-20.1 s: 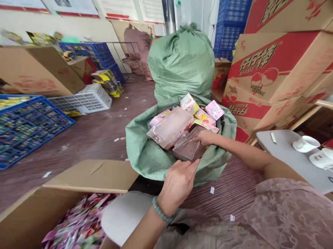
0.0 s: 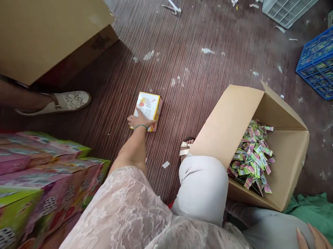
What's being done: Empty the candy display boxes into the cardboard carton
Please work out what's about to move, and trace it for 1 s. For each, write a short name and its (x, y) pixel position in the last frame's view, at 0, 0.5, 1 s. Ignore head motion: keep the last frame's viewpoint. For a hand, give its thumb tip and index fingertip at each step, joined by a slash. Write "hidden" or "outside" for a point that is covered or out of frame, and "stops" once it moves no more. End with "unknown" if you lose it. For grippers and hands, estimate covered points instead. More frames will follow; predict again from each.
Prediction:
pink and yellow grapefruit candy display box: (148, 111) (172, 103) (320, 180)
left hand: (157, 122)/(138, 112) (156, 121)/(165, 108) (306, 164)/(296, 159)

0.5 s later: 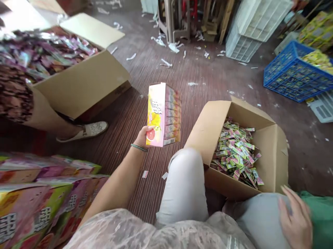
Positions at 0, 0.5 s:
pink and yellow grapefruit candy display box: (163, 115) (265, 144)
left hand: (153, 127)/(159, 120) (251, 135)/(251, 136)
right hand: (277, 198)/(282, 182) (294, 152)/(273, 142)

